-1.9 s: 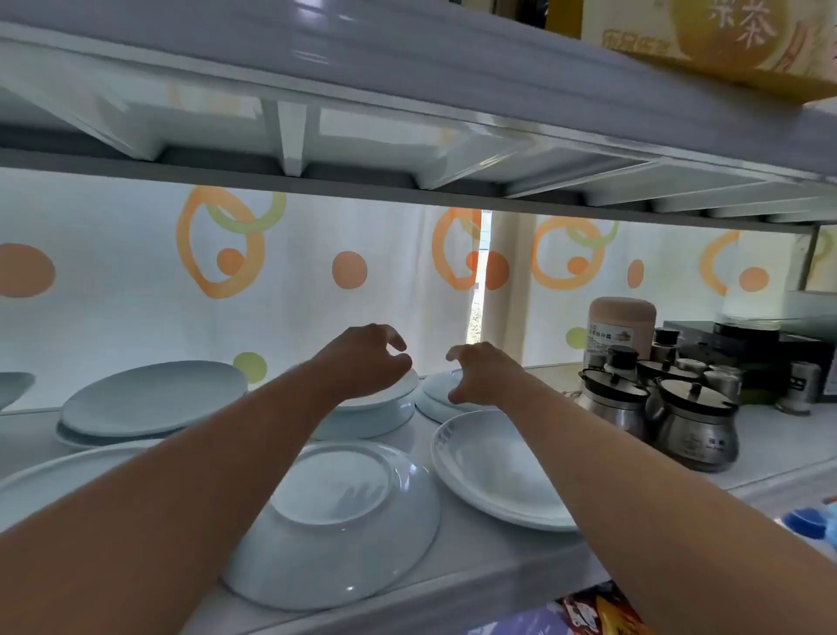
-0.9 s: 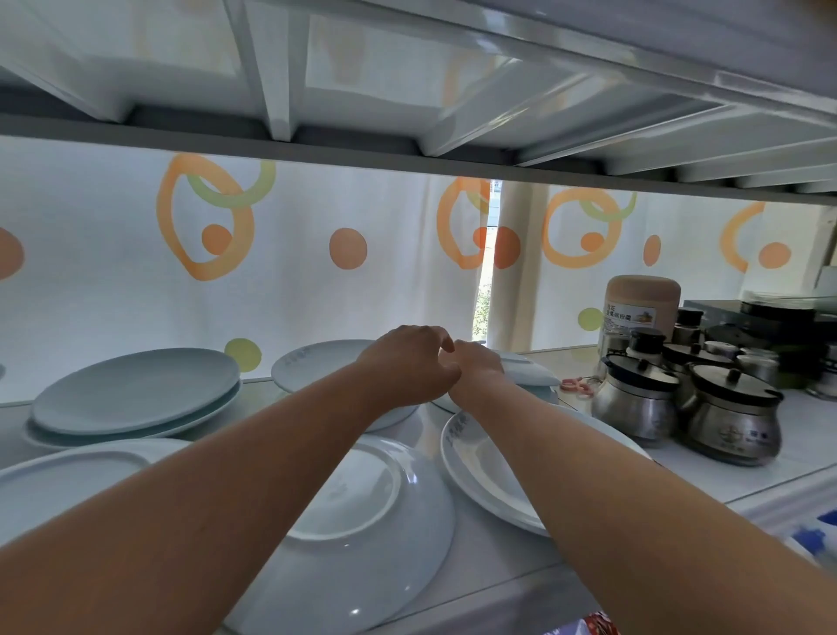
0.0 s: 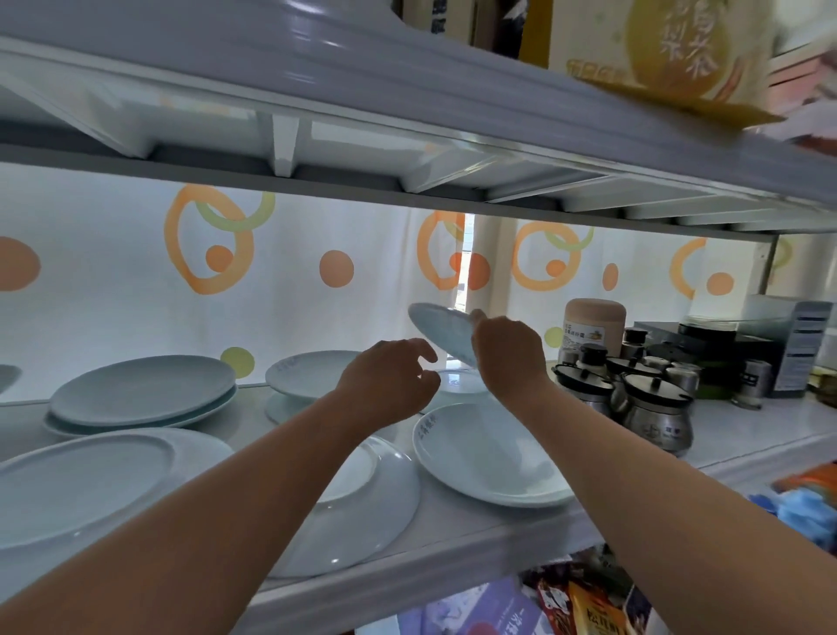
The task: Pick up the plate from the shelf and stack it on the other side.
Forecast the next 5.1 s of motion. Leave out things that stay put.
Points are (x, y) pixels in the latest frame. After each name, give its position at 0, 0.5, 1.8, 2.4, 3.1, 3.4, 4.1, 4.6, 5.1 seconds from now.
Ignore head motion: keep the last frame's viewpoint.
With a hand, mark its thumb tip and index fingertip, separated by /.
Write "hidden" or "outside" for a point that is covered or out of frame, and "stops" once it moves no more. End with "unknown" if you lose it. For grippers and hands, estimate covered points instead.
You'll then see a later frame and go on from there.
pale blue ceramic plate: (455, 334) (513, 360) (517, 449) (501, 454) stops
pale blue ceramic plate: (459, 388) (459, 388) (459, 388) (459, 388) (459, 388) (459, 388) (469, 380) (473, 356) (489, 334)
left hand: (431, 366)/(438, 352) (430, 394)/(441, 378) (422, 440)/(427, 413) (436, 419)/(436, 393) (395, 366)/(398, 357) (397, 370)/(400, 358) (412, 371)/(416, 355) (404, 362)/(410, 349) (418, 373)/(421, 354)
right hand: (484, 334)/(477, 315) (571, 366)/(558, 360) (589, 446)/(603, 444) (530, 407)/(535, 409) (421, 397)/(431, 381) (413, 411)/(422, 383) (426, 377)/(424, 370) (464, 351)/(455, 332) (522, 302)/(525, 305)

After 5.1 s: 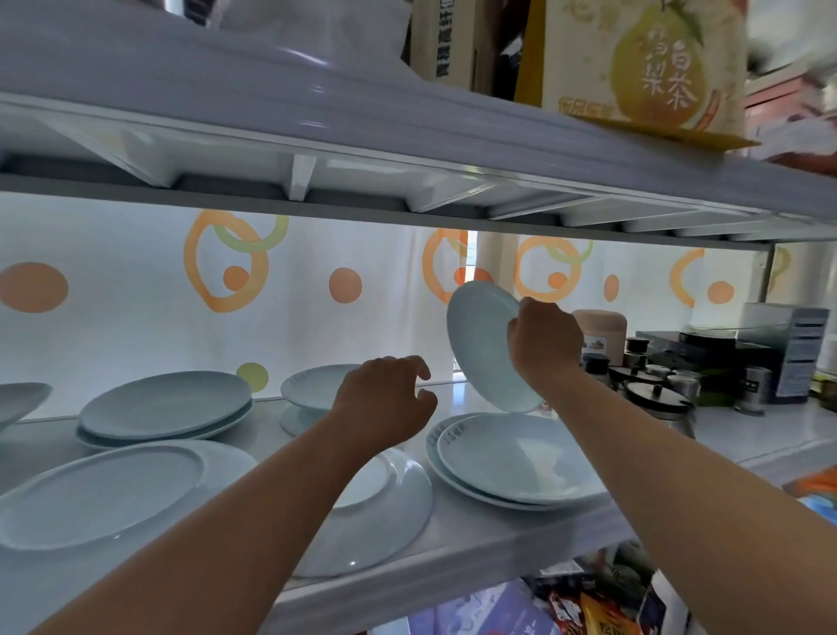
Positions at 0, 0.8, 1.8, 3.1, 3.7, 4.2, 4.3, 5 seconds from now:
pale blue ceramic plate: (494, 346) (519, 404) (506, 444) stops
pale blue ceramic plate: (324, 386) (324, 386) (324, 386) (324, 386) (324, 386) (342, 389) (347, 385) (498, 388)
left hand: (429, 384)/(431, 365) (455, 396)/(459, 386) (447, 421)/(449, 410) (303, 396)/(298, 382) (321, 399)/(319, 383) (312, 371)/(305, 352) (319, 372)/(312, 352) (415, 389)/(419, 378)
right hand: (525, 314)/(528, 317) (568, 413)/(569, 393) (564, 443)/(585, 450) (376, 390)/(379, 391) (358, 401)/(365, 404) (359, 387)/(366, 390) (367, 383)/(367, 388) (521, 382)/(527, 387)

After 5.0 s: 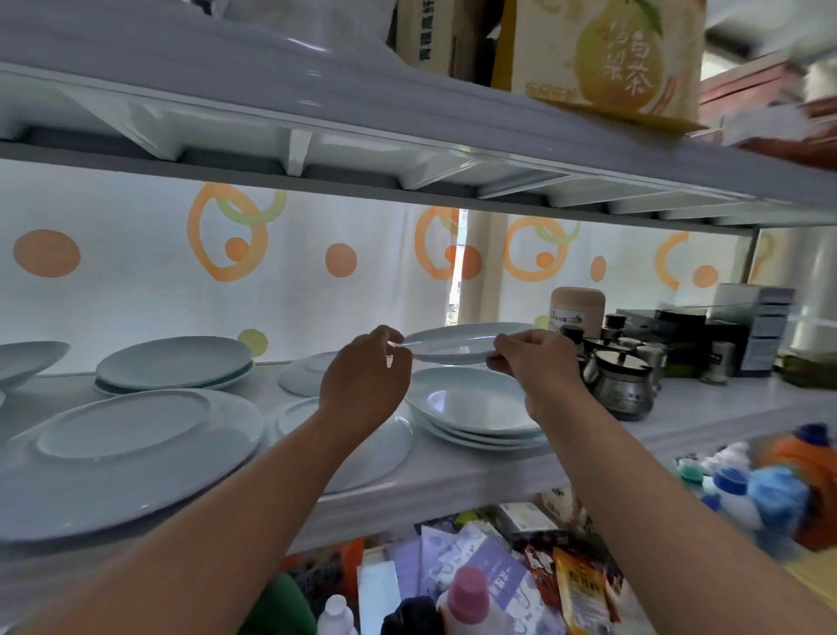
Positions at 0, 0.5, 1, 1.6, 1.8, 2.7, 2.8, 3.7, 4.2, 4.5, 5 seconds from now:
pale blue ceramic plate: (468, 342) (501, 386) (490, 397) stops
pale blue ceramic plate: (310, 374) (310, 374) (310, 374) (310, 374) (310, 374) (340, 363) (341, 363) (334, 301) (456, 339) (474, 369) (476, 379)
left hand: (396, 344)/(402, 336) (416, 374)/(424, 367) (413, 371)/(420, 363) (340, 360)/(341, 353) (310, 357)/(308, 348) (285, 353)/(284, 346) (287, 352)/(287, 345) (297, 344)/(290, 358) (365, 360)/(366, 364) (383, 371)/(384, 379) (398, 371)/(398, 380)
right hand: (492, 341)/(496, 344) (537, 390)/(539, 395) (529, 379)/(538, 385) (384, 370)/(394, 356) (339, 370)/(348, 349) (297, 394)/(299, 372) (296, 393)/(294, 368) (387, 296)/(387, 313) (499, 350)/(506, 329) (517, 379)/(520, 355) (522, 367)/(535, 382)

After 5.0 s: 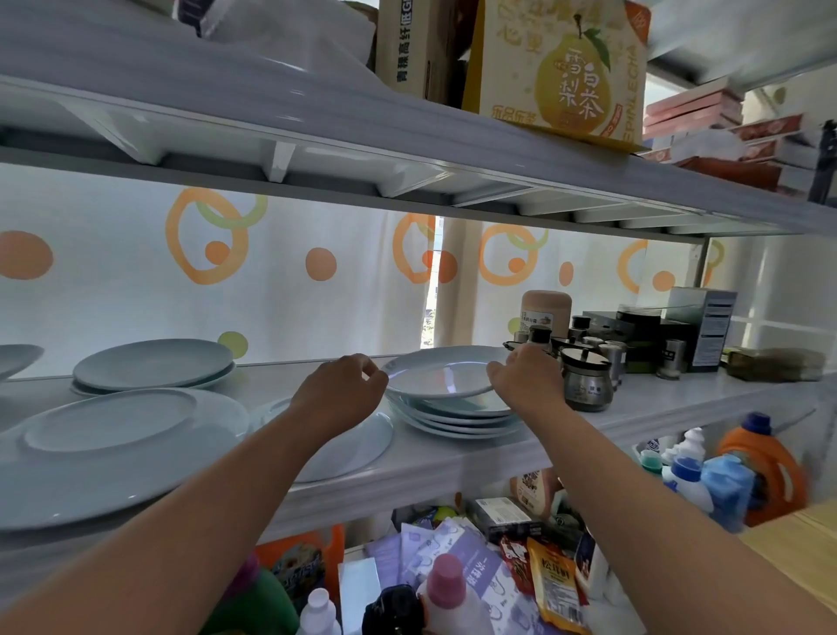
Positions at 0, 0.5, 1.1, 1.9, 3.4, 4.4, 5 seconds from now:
pale blue ceramic plate: (333, 441) (333, 441) (333, 441) (310, 411) (458, 329) (474, 374) (474, 374)
left hand: (379, 366)/(378, 375) (375, 370)/(375, 377) (308, 379)/(306, 376) (272, 375)/(271, 374) (379, 342)/(389, 336) (429, 371)/(434, 364) (295, 381)/(303, 372)
right hand: (493, 362)/(505, 375) (495, 361)/(504, 370) (312, 468)/(295, 405) (307, 453)/(297, 422) (492, 335)/(494, 329) (526, 360)/(541, 359) (319, 422)/(319, 403)

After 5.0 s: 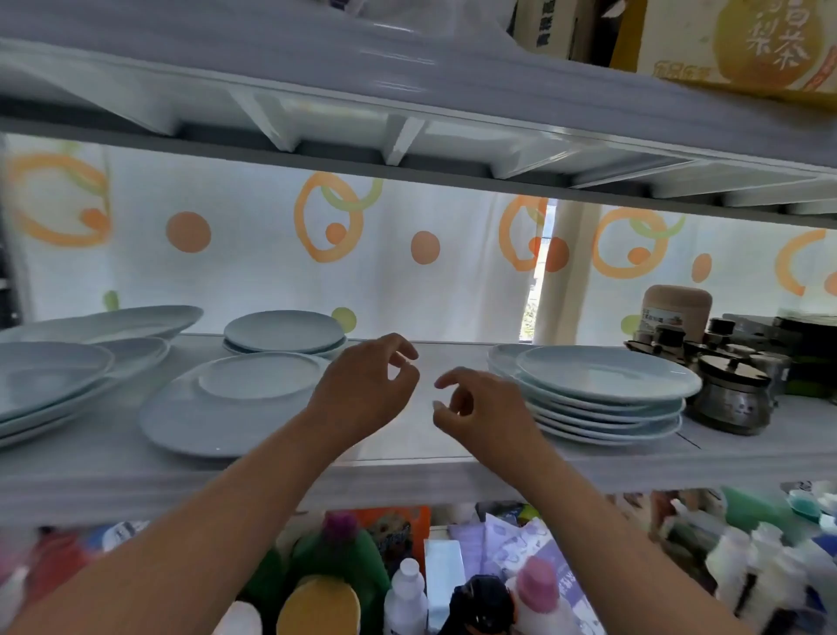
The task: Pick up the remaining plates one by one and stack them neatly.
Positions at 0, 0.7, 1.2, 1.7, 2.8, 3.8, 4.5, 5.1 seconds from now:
pale blue ceramic plate: (242, 399) (271, 408) (277, 376) (277, 264) (29, 364) outside stops
pale blue ceramic plate: hidden hidden (263, 411) (263, 411) (263, 411) (263, 411) (263, 411) (309, 342)
left hand: (411, 360)/(417, 352) (232, 369)/(248, 362) (213, 330)/(239, 332) (178, 312)/(119, 274) outside (79, 298)/(85, 304) (225, 339)/(239, 346) (233, 345)/(220, 377)
right hand: (430, 403)/(430, 383) (296, 443)/(273, 381) (350, 371)/(315, 346) (325, 293)/(326, 289) (168, 307)/(144, 296) (269, 320)/(249, 312) (355, 383)/(346, 385) (394, 353)/(381, 350)

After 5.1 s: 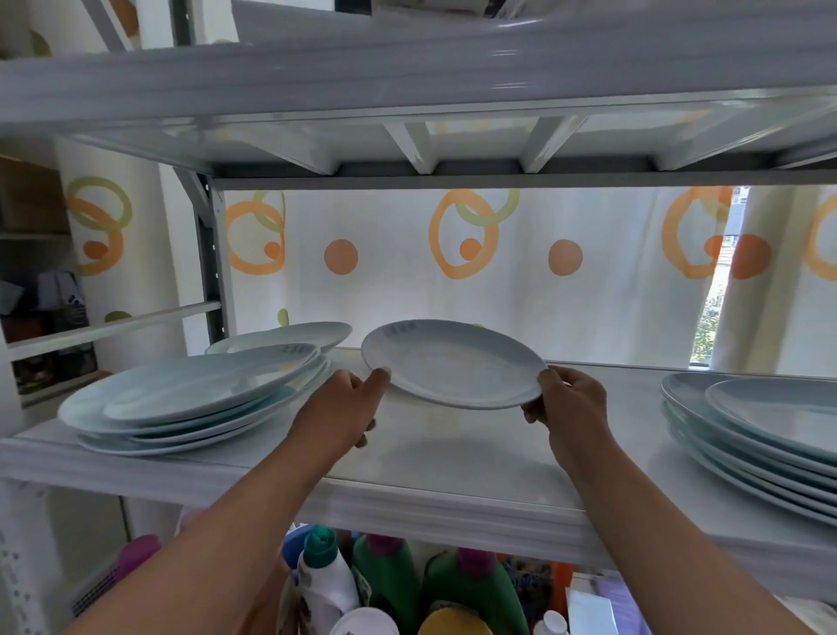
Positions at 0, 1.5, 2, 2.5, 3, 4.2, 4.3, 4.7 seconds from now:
pale blue ceramic plate: (454, 364) (204, 366) (193, 375) (217, 367) stops
pale blue ceramic plate: (414, 345) (414, 345) (414, 345) (414, 345) (414, 345) (414, 345) (431, 339) (442, 323)
left hand: (384, 365)/(373, 395) (106, 378)/(129, 381) (98, 395)/(95, 401) (243, 313)/(243, 306) (398, 328)/(401, 321) (395, 340)/(399, 341) (397, 339)/(400, 340) (392, 322)/(396, 317)
right hand: (541, 378)/(526, 374) (383, 346)/(356, 345) (384, 353)/(359, 351) (404, 347)/(382, 346) (461, 349)/(452, 356) (472, 360)/(480, 369) (479, 359)/(480, 367) (494, 337)/(487, 341)

